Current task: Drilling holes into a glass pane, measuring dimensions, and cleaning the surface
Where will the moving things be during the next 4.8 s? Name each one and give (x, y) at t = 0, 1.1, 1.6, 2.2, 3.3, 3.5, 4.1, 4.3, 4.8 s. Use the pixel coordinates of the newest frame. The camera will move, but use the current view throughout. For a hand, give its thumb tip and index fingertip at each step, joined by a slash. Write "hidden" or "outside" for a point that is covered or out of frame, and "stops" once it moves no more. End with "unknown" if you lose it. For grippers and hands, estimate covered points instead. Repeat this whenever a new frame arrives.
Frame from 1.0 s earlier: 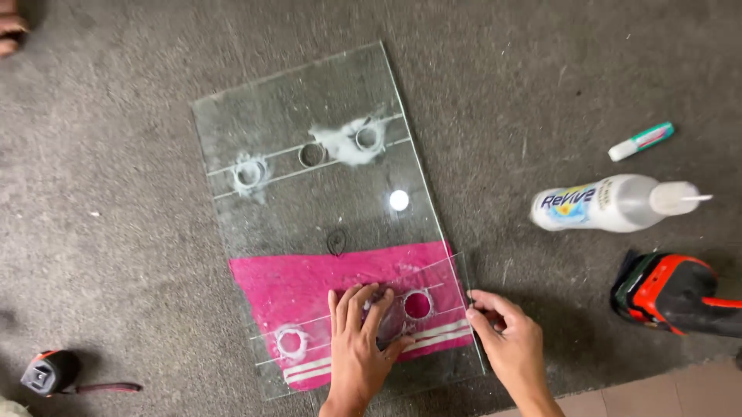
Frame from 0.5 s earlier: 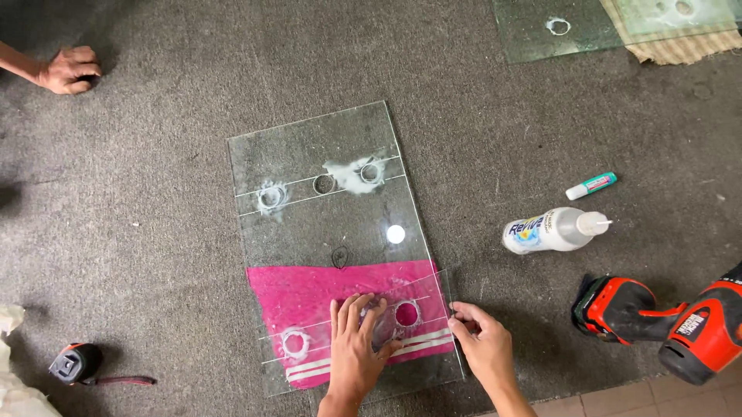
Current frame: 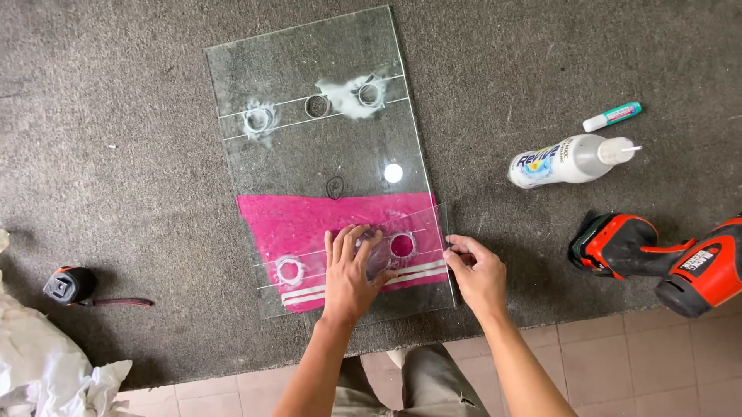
red and black cordless drill: (672, 261) (672, 261) (672, 261) (694, 261) (507, 315) (509, 314) (700, 247) (684, 231) (685, 226)
left hand: (398, 275)/(378, 235) (401, 271)/(382, 232) (398, 272)/(388, 226) stops
right hand: (447, 255)/(449, 239) (447, 252)/(450, 239) (489, 262)/(497, 250) (673, 242)/(684, 241) (483, 340)/(485, 343) (488, 341)/(507, 355) (672, 236)/(728, 235) (655, 219)/(706, 220) (490, 257)/(549, 243)

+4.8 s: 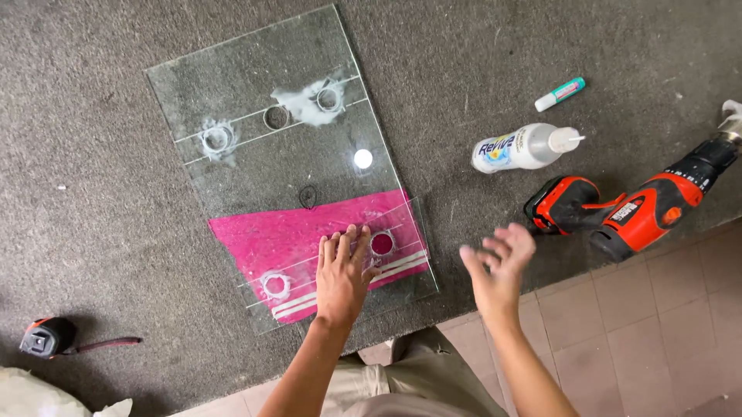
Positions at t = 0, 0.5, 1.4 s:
white Revive squeeze bottle: (523, 148) (458, 284) (434, 329)
right hand: (465, 248)/(517, 227) (440, 271)/(447, 275) (414, 304)/(419, 320)

